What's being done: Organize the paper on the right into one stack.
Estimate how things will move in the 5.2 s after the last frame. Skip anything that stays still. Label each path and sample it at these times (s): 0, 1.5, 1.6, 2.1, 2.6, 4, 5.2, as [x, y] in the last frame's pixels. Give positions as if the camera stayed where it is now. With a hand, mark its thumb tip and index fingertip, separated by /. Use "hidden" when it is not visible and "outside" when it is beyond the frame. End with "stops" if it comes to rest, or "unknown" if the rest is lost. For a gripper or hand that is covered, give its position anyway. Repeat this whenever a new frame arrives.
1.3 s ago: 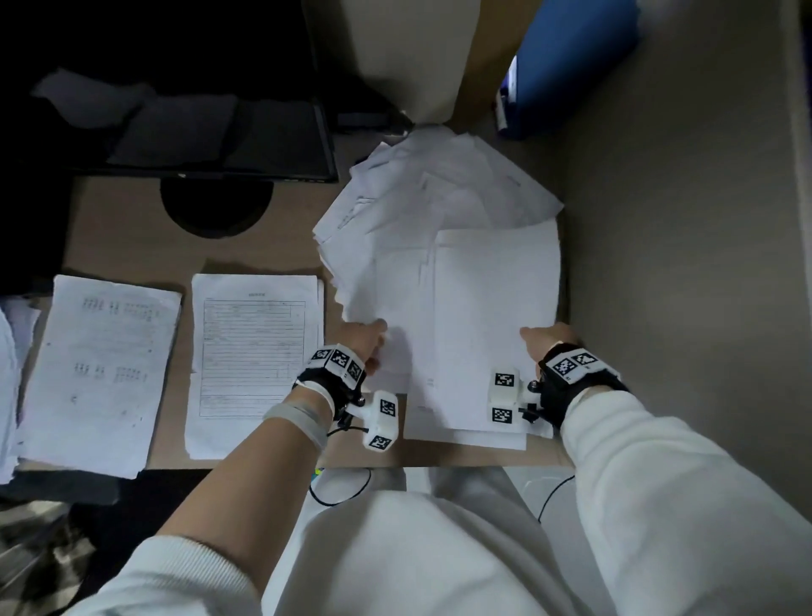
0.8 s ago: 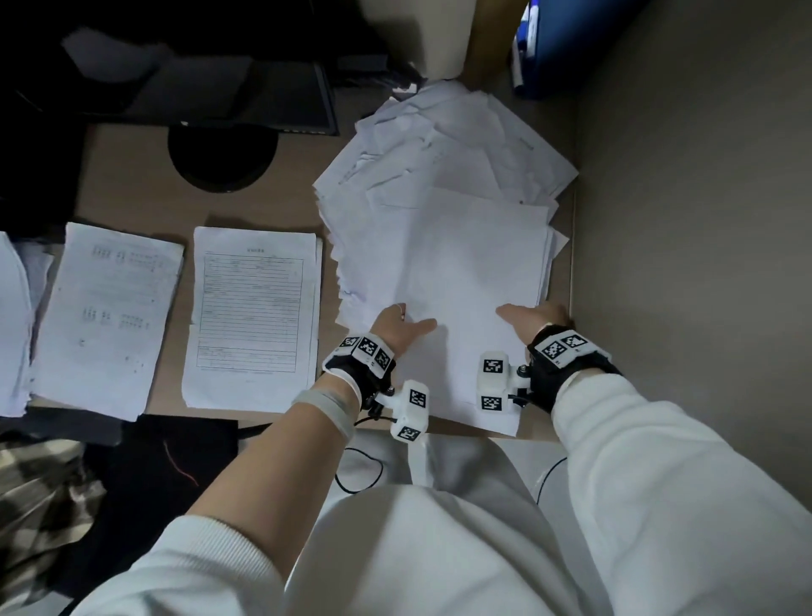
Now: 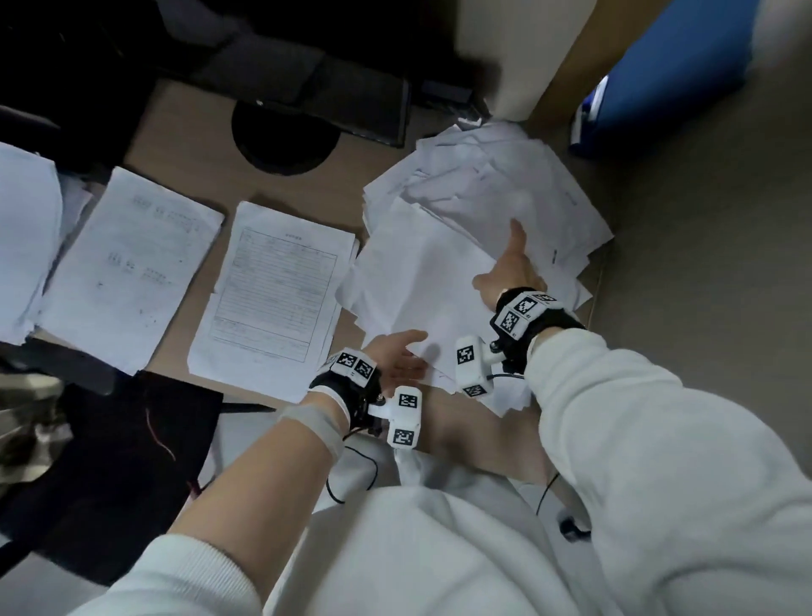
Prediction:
bundle of white paper sheets: [438, 298] [498, 282] [512, 282] [521, 285] [504, 270] [455, 261] [500, 262]
left hand: [429, 336]/[418, 358] [424, 293]/[418, 302] [431, 292]/[426, 289] [468, 269]/[454, 247] [464, 251]/[442, 215] [383, 205]/[397, 225] [459, 219]/[444, 213]
right hand: [490, 279]/[516, 226] [515, 329]/[517, 334] [528, 338]/[532, 341] [531, 308]/[537, 328] [514, 289]/[535, 317] [517, 285]/[506, 284] [526, 281]/[551, 283]

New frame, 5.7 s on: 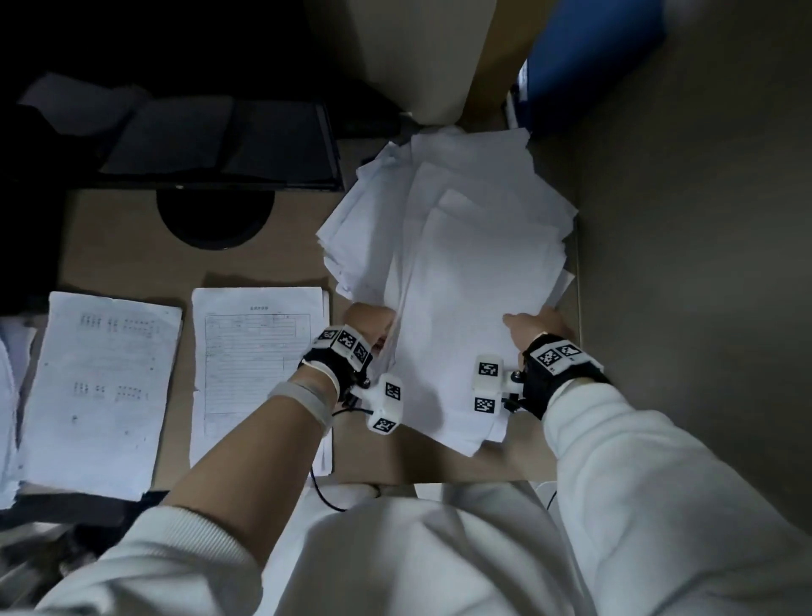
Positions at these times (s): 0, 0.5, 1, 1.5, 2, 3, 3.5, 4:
bundle of white paper sheets: [472, 318] [472, 350] [465, 291] [426, 294] [444, 268] [440, 286] [442, 321] [500, 289]
left hand: [388, 316]/[389, 321] [379, 387]/[377, 391] [366, 332]/[356, 324] [398, 299]/[378, 293] [414, 297]/[404, 296] [395, 259]/[380, 268] [399, 301]/[364, 304] [432, 268]/[383, 246]
right hand: [513, 313]/[528, 318] [526, 334]/[530, 333] [533, 285]/[533, 267] [449, 286]/[504, 279] [513, 263]/[521, 251] [470, 255]/[505, 240] [477, 312]/[491, 309] [548, 287]/[547, 289]

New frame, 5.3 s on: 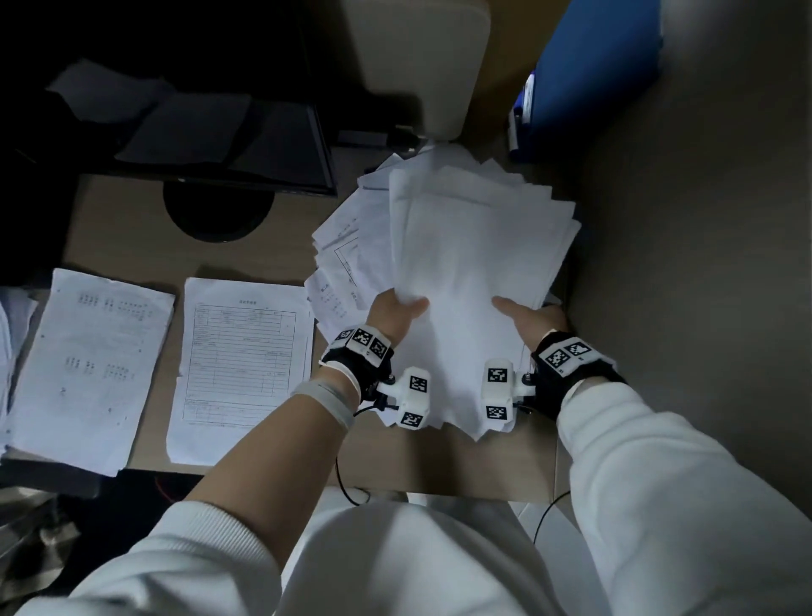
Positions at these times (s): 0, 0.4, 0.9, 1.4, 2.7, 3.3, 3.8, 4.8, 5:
bundle of white paper sheets: [472, 298] [469, 325] [451, 322] [390, 266] [374, 319] [369, 299] [407, 345] [486, 352] [503, 322]
left hand: [427, 301]/[418, 307] [434, 322]/[428, 322] [439, 331]/[430, 337] [393, 264]/[390, 273] [363, 273]/[359, 296] [366, 286]/[328, 273] [398, 307]/[366, 290] [409, 311]/[406, 321] [388, 310]/[394, 321]
right hand: [489, 294]/[512, 303] [484, 318]/[506, 324] [493, 305]/[502, 302] [444, 228]/[453, 236] [430, 295]/[441, 280] [429, 294]/[480, 285] [461, 328]/[493, 331] [523, 335]/[549, 344] [535, 320]/[553, 335]

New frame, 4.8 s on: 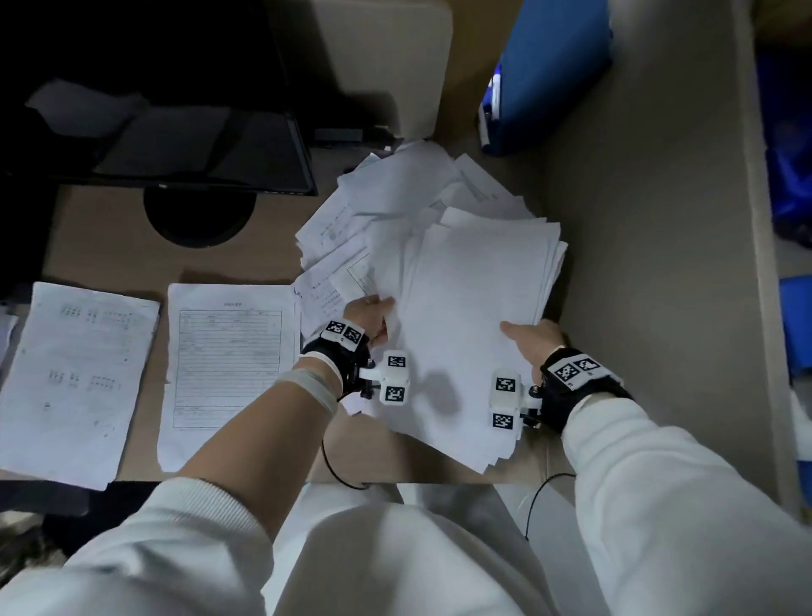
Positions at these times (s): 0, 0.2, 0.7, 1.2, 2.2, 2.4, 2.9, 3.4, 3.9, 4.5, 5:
bundle of white paper sheets: [467, 330] [481, 300] [441, 281] [445, 266] [464, 286] [473, 308] [474, 275] [402, 264] [402, 264] [457, 280] [474, 238]
printed text sheet: hidden hidden hidden hidden hidden hidden [364, 312] [316, 315] [344, 206] [461, 305] [469, 281]
left hand: [393, 304]/[390, 313] [372, 305]/[378, 314] [371, 358]/[375, 365] [402, 265]/[378, 250] [414, 298]/[385, 289] [377, 280]/[349, 281] [307, 268]/[303, 267] [252, 257]/[268, 246] [300, 249]/[289, 248] [432, 286]/[388, 272] [427, 281]/[422, 267]
right hand: [504, 320]/[531, 328] [515, 304]/[533, 319] [490, 290]/[498, 294] [456, 299]/[470, 328] [502, 282]/[511, 268] [509, 290]/[515, 276] [521, 277]/[530, 269] [334, 286]/[329, 228] [386, 187]/[389, 185] [466, 299]/[502, 302] [485, 270]/[515, 270]

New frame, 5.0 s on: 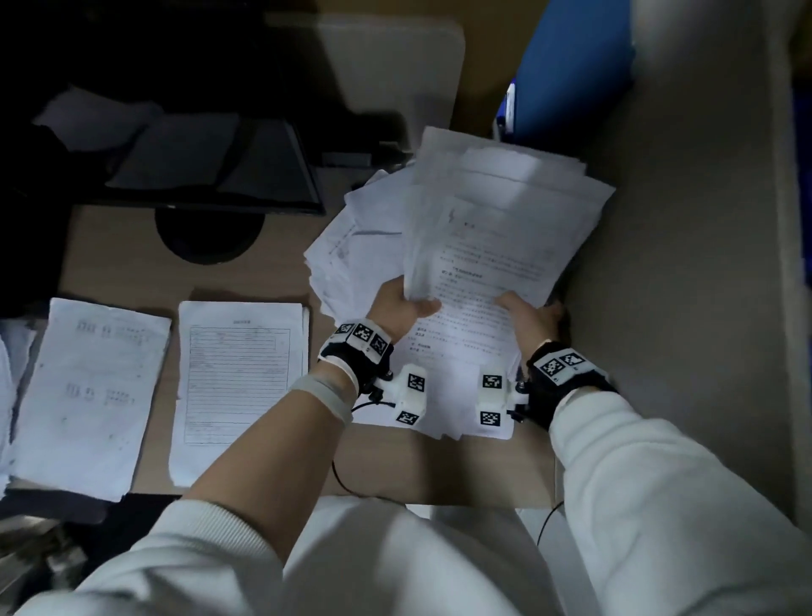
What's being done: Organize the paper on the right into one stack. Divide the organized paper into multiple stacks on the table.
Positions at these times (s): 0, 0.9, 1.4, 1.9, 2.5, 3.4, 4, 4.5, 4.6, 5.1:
bundle of white paper sheets: [485, 273] [373, 302] [348, 229] [367, 304] [365, 266] [315, 213] outside hidden outside hidden
left hand: [437, 305]/[432, 290] [364, 266]/[343, 253] [348, 213]/[339, 197] [345, 277]/[323, 248] [342, 242]/[318, 213] [335, 223]/[336, 236] [208, 454]/[185, 429] outside/[70, 511] outside/[42, 506] outside
right hand: [496, 295]/[527, 294] [452, 267]/[465, 238] [444, 230]/[461, 238] [452, 284]/[462, 263] [466, 251]/[491, 224] [428, 245]/[440, 243] [317, 399]/[310, 401] outside outside outside

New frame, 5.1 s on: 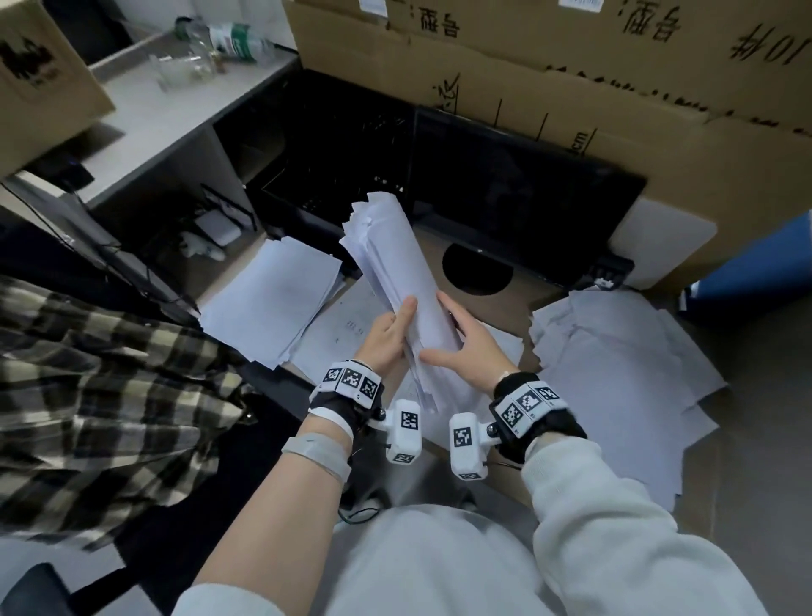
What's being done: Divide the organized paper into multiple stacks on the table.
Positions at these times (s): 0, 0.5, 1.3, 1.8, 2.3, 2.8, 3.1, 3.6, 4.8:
bundle of white paper sheets: [403, 290] [412, 297] [393, 286] [358, 310] [370, 327] [336, 341] [295, 345] [264, 337] [411, 335]
white sheet with printed form: hidden hidden hidden [424, 294] [430, 350] [407, 335] [355, 346] [324, 340] [492, 380]
left hand: [412, 299]/[433, 324] [434, 302]/[442, 326] [392, 290]/[402, 302] [357, 310]/[370, 324] [399, 350]/[391, 353] [355, 360]/[347, 361] [300, 359]/[298, 361] [268, 354]/[270, 353] [419, 349]/[416, 356]
right hand: [419, 353]/[437, 294] [437, 348]/[441, 293] [435, 307]/[454, 287] [449, 313]/[439, 325] [436, 332]/[436, 356] [440, 348]/[440, 354] [375, 373]/[378, 377] [336, 355]/[332, 364] [535, 420]/[539, 422]

